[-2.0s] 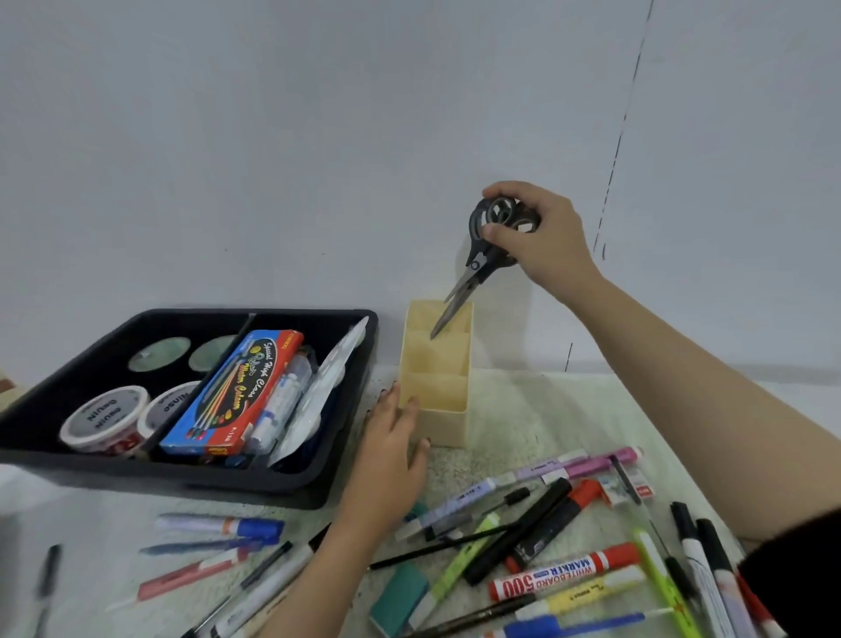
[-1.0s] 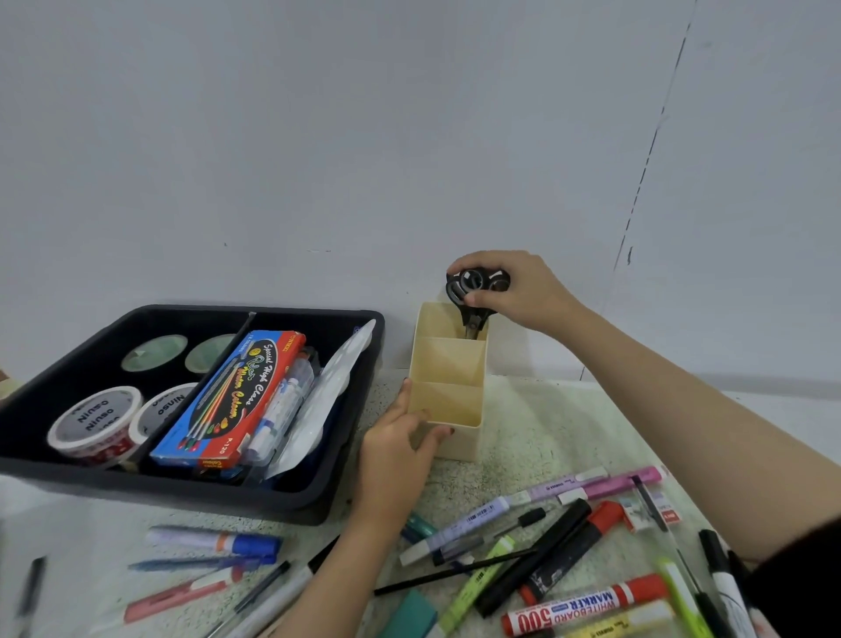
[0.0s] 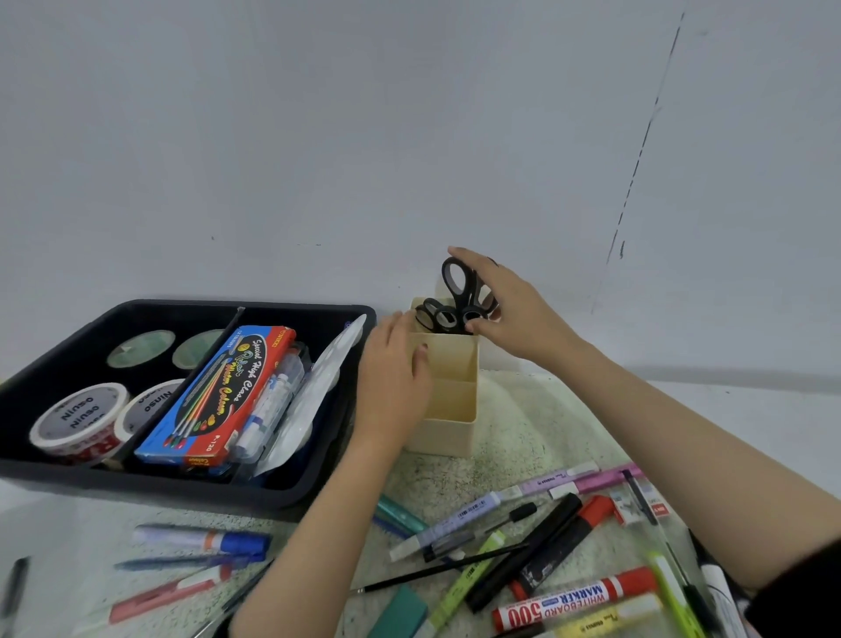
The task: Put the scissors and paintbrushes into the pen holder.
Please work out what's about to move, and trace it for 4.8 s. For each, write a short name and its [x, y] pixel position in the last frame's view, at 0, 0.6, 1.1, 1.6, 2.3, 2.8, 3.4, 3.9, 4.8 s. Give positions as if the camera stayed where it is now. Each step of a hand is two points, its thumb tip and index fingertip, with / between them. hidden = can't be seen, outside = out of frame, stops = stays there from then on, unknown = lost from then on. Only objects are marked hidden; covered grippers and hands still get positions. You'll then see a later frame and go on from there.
black paintbrush: [440, 568] [440, 568] [440, 568] [440, 568] [440, 568] [440, 568] [468, 578] [455, 548] [496, 635]
left hand: [419, 339]/[412, 303] [419, 306]/[430, 291] [440, 306]/[444, 290] [438, 312]/[449, 291] [438, 322]/[438, 291] [439, 332]/[442, 300] [423, 562]/[441, 554] [400, 576]/[347, 513] [509, 571]/[551, 565]
right hand: [468, 320]/[451, 247] [461, 324]/[454, 251] [489, 279]/[481, 246] [494, 273]/[486, 256] [490, 277]/[486, 243] [497, 296]/[501, 255] [510, 562]/[495, 538] [561, 582]/[564, 605] outside

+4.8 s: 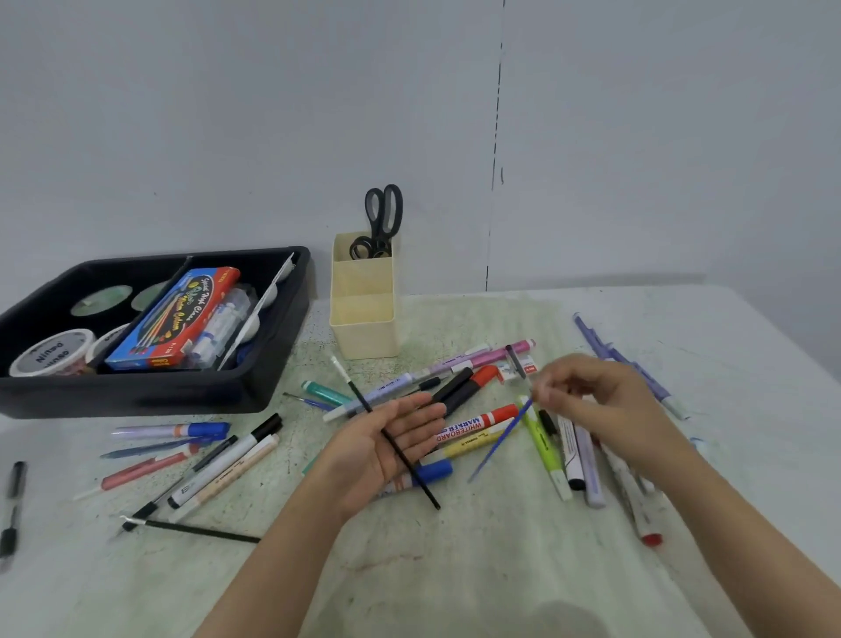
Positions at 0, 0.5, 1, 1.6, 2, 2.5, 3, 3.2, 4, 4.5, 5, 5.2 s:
black paintbrush: [386, 434] [504, 475] [473, 493] [218, 539] [54, 574] [81, 550] [145, 536] [143, 532] [170, 531] [230, 457] [285, 443] [297, 433]
blue paintbrush: [503, 437] [515, 399] [494, 418] [270, 465] [45, 514] [33, 517] [131, 492] [128, 491] [167, 483] [233, 413] [312, 402] [321, 392]
black paintbrush: [195, 529] [195, 529] [195, 529] [195, 529] [217, 525] [212, 449] [217, 510] [210, 512] [244, 519] [288, 446] [352, 445] [354, 439]
blue paintbrush: [313, 403] [313, 403] [313, 403] [313, 403] [313, 403] [313, 403] [313, 403] [307, 403] [316, 367] [317, 351] [340, 405] [349, 393]
left hand: [401, 402]/[433, 398] [540, 425]/[570, 450] [518, 438]/[553, 463] [281, 457]/[325, 448] [84, 482]/[110, 461] [51, 474]/[88, 449] [149, 459]/[164, 440] [156, 458]/[174, 443] [182, 456]/[213, 434] [250, 393]/[274, 372] [331, 378]/[363, 375] [342, 371]/[370, 369]
right hand: [531, 396]/[535, 395] [513, 356]/[514, 362] [495, 363]/[485, 346] [306, 400]/[300, 387] [176, 536]/[188, 512] [177, 480]/[173, 471] [217, 440]/[195, 449] [304, 396]/[304, 384] [307, 366]/[310, 369] [314, 299]/[309, 261] [326, 350]/[316, 322] [332, 335]/[320, 282]

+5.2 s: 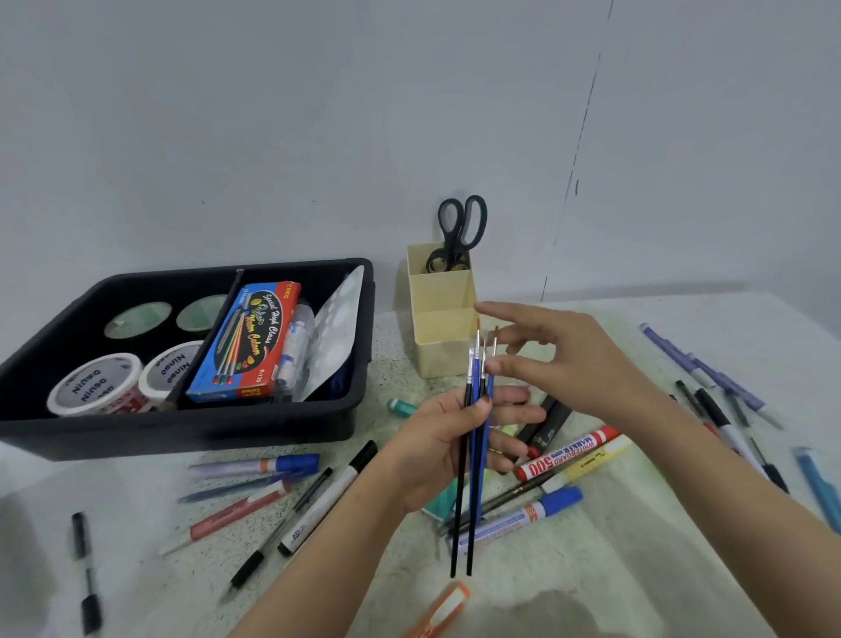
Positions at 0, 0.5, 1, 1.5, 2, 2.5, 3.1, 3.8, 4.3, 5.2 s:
black paintbrush: [461, 471] [471, 472] [452, 440] [458, 188] [441, 221] [416, 243] [408, 252] stops
blue paintbrush: [474, 424] [482, 427] [465, 420] [471, 181] [447, 215] [420, 248] [412, 259] [407, 257] [410, 264] [410, 264]
black paintbrush: [474, 467] [487, 472] [479, 442] [472, 197] [447, 220] [418, 238] [409, 250] stops
blue paintbrush: [488, 421] [496, 434] [487, 420] [482, 188] [452, 217] [421, 249] [413, 261] [410, 259] [413, 266] [413, 266]
all-black marker: [531, 424] [531, 424] [531, 424] [531, 424] [531, 424] [531, 424] [531, 424] [531, 424] [531, 424] [550, 403]
left hand: [493, 399]/[527, 397] [510, 405]/[545, 400] [489, 381]/[518, 377] [435, 369]/[434, 327] [433, 370]/[434, 326] [432, 373]/[433, 329] [431, 372]/[427, 324] [428, 374]/[428, 325] [436, 373]/[434, 326] [544, 405]/[534, 403]
right hand: [482, 362]/[467, 304] [489, 353]/[471, 331] [483, 335]/[475, 333] [522, 116]/[512, 117] [490, 158]/[483, 160] [429, 190]/[422, 196] [412, 239]/[407, 239] [407, 246]/[397, 229] [471, 276]/[459, 274] [612, 444]/[594, 432]

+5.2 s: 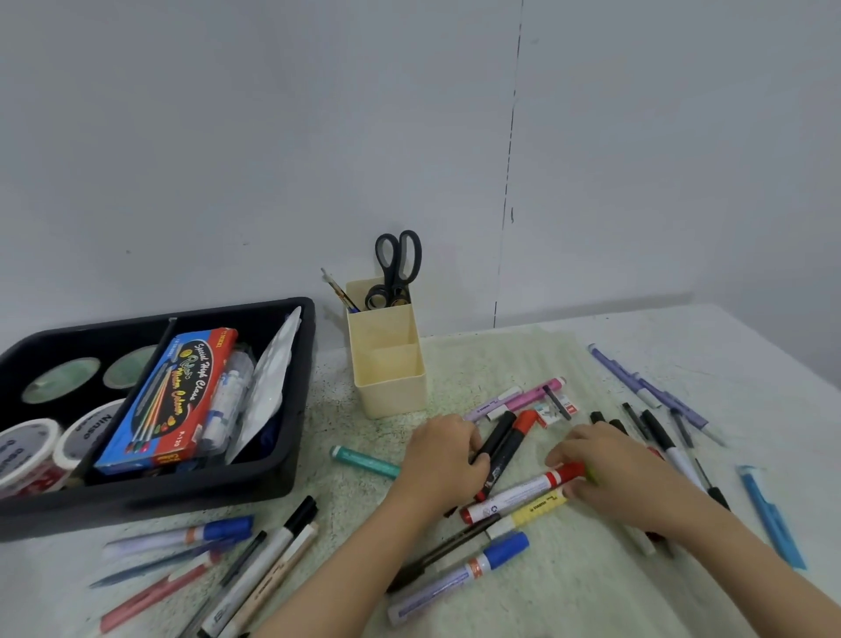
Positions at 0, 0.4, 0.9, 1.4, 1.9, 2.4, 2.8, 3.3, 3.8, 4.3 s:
all-black marker: [494, 439] [455, 408] [378, 363] [352, 301] [380, 310] [401, 323] stops
red and white whiteboard marker: [522, 493] [519, 486] [487, 363] [414, 302] [411, 318] [414, 319] stops
black marker with red cap: [506, 453] [506, 453] [506, 453] [506, 453] [506, 453] [506, 453] [506, 453] [510, 459] [622, 436] [570, 424]
white marker with blue cap: [459, 578] [459, 578] [459, 578] [459, 578] [459, 578] [459, 578] [459, 578] [459, 578] [510, 545] [455, 434]
left hand: [487, 443]/[479, 440] [451, 396]/[458, 391] [376, 381]/[384, 355] [362, 315]/[362, 297] [387, 330]/[390, 311] [404, 332]/[412, 310] [406, 350]/[398, 308] [435, 435]/[446, 422] [519, 543]/[500, 528] [446, 401]/[452, 387]
right hand: [556, 481]/[536, 469] [551, 486]/[545, 484] [490, 342]/[491, 334] [416, 291]/[415, 274] [409, 320]/[401, 308] [419, 323]/[403, 307] [446, 336]/[431, 326] [528, 449]/[518, 442] [631, 410]/[642, 391] [578, 394]/[586, 367]

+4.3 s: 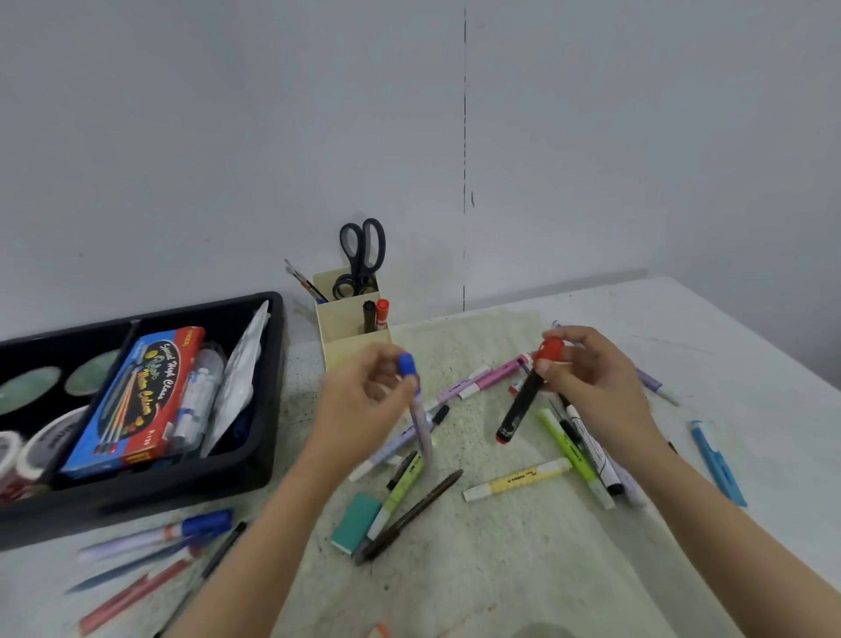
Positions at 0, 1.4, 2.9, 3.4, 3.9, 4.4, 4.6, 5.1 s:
black marker with red cap: [528, 391] [355, 319] stops
white marker with blue cap: [417, 405] [333, 320] [334, 320] [334, 320] [334, 320] [334, 320] [335, 313] [337, 312]
white marker with black cap: [243, 503] [243, 503] [255, 434] [297, 298] [307, 319] [314, 317] stops
white marker with blue cap: [155, 535] [155, 535] [183, 530] [217, 482] [242, 322] [336, 236] [365, 262] [371, 295]
left hand: [412, 379]/[416, 364] [343, 328]/[348, 306] [162, 533]/[181, 512] [216, 511]/[226, 487] [249, 335]/[232, 293] [330, 299]/[320, 263] [335, 316]/[342, 289] [342, 315]/[344, 280]
right hand: [536, 363]/[541, 337] [352, 312]/[349, 314] [287, 376]/[285, 352] [306, 281]/[296, 267] [302, 311]/[302, 298] [336, 215]/[339, 187] [361, 249]/[360, 226] [379, 292]/[369, 288]

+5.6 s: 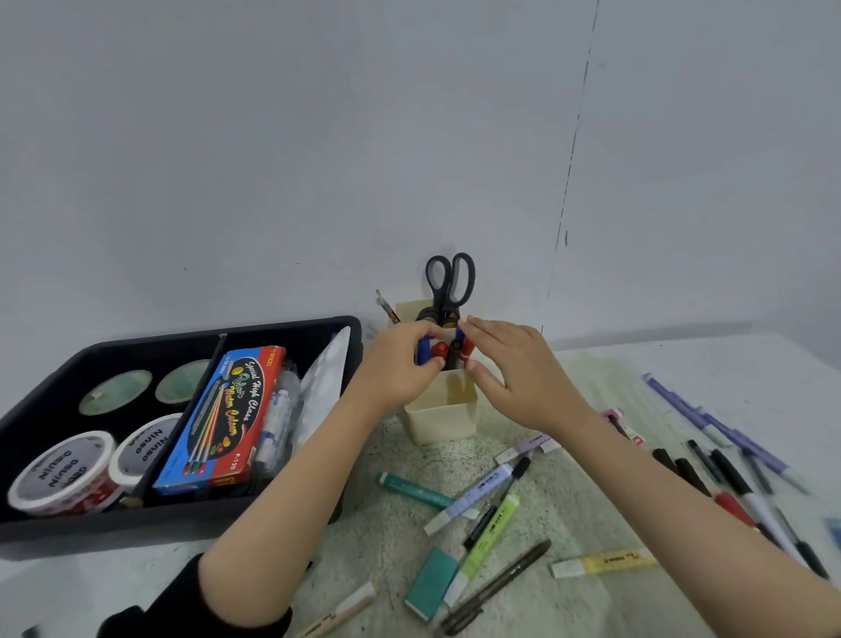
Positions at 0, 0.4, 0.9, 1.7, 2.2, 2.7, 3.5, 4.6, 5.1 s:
white printed marker with black cap: [665, 462] [689, 492] [719, 529] [680, 463] [439, 296] [437, 328] [452, 339] [452, 339] hidden
slim white marker with black cap: [752, 500] [752, 500] [745, 480] [727, 435] [519, 299] [454, 336] [458, 344] [458, 344] hidden
pale pink marker with black cap: [691, 476] [691, 476] [691, 476] [691, 476] [691, 476] [691, 476] [691, 476] [695, 503] [467, 336]
white marker with red cap: [735, 509] [735, 509] [735, 509] [735, 509] hidden hidden hidden [790, 541] [572, 357]
left hand: [443, 355]/[452, 329] [534, 437]/[544, 416] [681, 489]/[686, 459] [660, 426]/[665, 402] [428, 284]/[440, 244] [438, 325]/[449, 302] [528, 375]/[537, 348] [681, 469]/[678, 424] [452, 323]/[450, 288]
right hand: [470, 359]/[459, 326] [615, 453]/[597, 429] [769, 489]/[765, 499] [718, 412]/[733, 357] [519, 296]/[543, 261] [461, 334]/[447, 327] [674, 466]/[660, 444] [751, 489]/[735, 443] [559, 336]/[582, 300]

